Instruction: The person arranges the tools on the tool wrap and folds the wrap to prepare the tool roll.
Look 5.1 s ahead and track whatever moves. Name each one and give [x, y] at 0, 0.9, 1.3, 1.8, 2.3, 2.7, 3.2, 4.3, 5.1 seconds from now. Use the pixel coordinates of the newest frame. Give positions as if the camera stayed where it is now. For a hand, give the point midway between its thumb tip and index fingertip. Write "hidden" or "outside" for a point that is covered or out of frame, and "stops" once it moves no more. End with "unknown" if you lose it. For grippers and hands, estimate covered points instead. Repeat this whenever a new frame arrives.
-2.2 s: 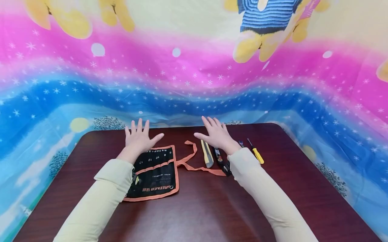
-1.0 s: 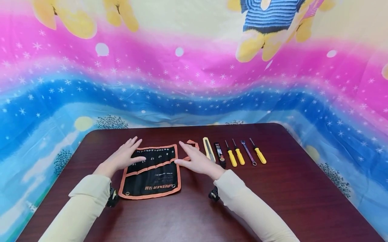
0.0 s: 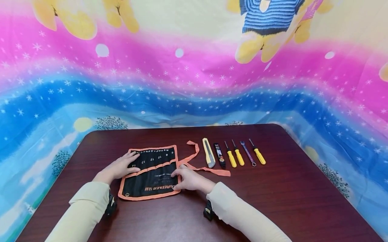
black and orange tool wrap: [152, 173] [149, 175] [147, 177] [147, 178] [145, 178] [140, 182] [131, 184] [128, 183] [138, 179]
left hand: [141, 162] [135, 170] [131, 172] [129, 173] [128, 175] [122, 177] [116, 177] [111, 180] [119, 178]
right hand: [174, 184] [171, 184] [170, 180] [170, 176] [170, 176] [165, 181] [157, 187] [155, 181] [165, 174]

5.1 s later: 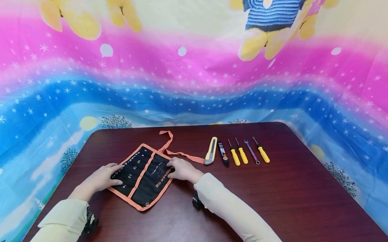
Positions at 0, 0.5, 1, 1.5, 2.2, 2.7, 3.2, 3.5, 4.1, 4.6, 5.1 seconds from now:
black and orange tool wrap: [142, 177] [149, 176] [157, 174] [163, 173] [168, 169] stops
left hand: [124, 176] [129, 180] [138, 182] [145, 186] [150, 181] unknown
right hand: [168, 172] [172, 170] [179, 167] [182, 165] [188, 166] [188, 165] [196, 150] [205, 148] [210, 154] stops

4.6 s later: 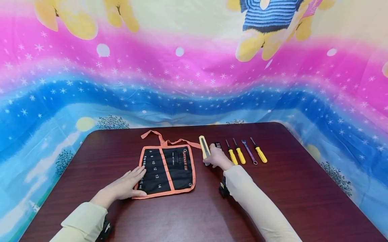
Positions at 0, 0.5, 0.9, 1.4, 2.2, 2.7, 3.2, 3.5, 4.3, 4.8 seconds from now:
yellow utility knife: [205, 149] [203, 148] [199, 143] [195, 149] [194, 176] [192, 180] [185, 182] [182, 183] [179, 185] [179, 185]
right hand: [208, 156] [209, 156] [208, 150] [206, 154] [207, 174] [203, 177] [195, 180] [191, 182] [179, 184] [179, 183]

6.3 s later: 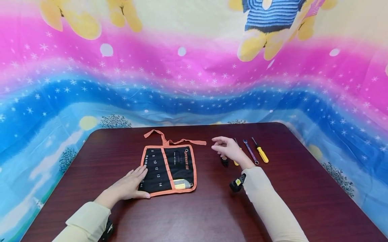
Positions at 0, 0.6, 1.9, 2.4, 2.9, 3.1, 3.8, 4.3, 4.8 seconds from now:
black spare blade case: [224, 159] [222, 153] [216, 152] [214, 154] [212, 154] [210, 154] [198, 156] [190, 161] [186, 169]
right hand: [214, 144] [222, 149] [222, 157] [221, 159] [219, 160] [216, 158] [205, 158] [200, 162] [195, 168]

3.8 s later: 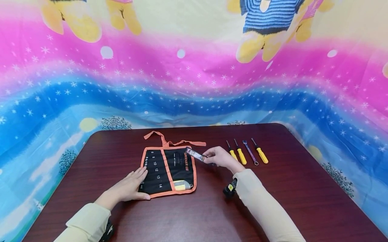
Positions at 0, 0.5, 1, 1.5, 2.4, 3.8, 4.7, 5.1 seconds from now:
black spare blade case: [198, 156] [190, 161] [185, 169] [185, 173] [185, 176] [180, 175] [174, 176] [173, 176]
right hand: [205, 159] [199, 163] [195, 169] [193, 173] [191, 174] [184, 176] [173, 175] [172, 174]

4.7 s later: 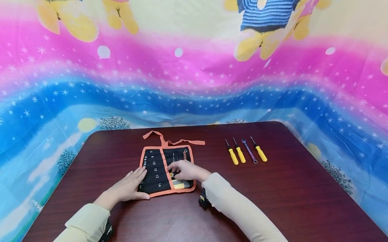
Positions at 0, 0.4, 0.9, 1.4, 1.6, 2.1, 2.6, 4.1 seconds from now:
right hand: [172, 174] [171, 174] [171, 173] [180, 160] [188, 151] [207, 140] [226, 139] [230, 156]

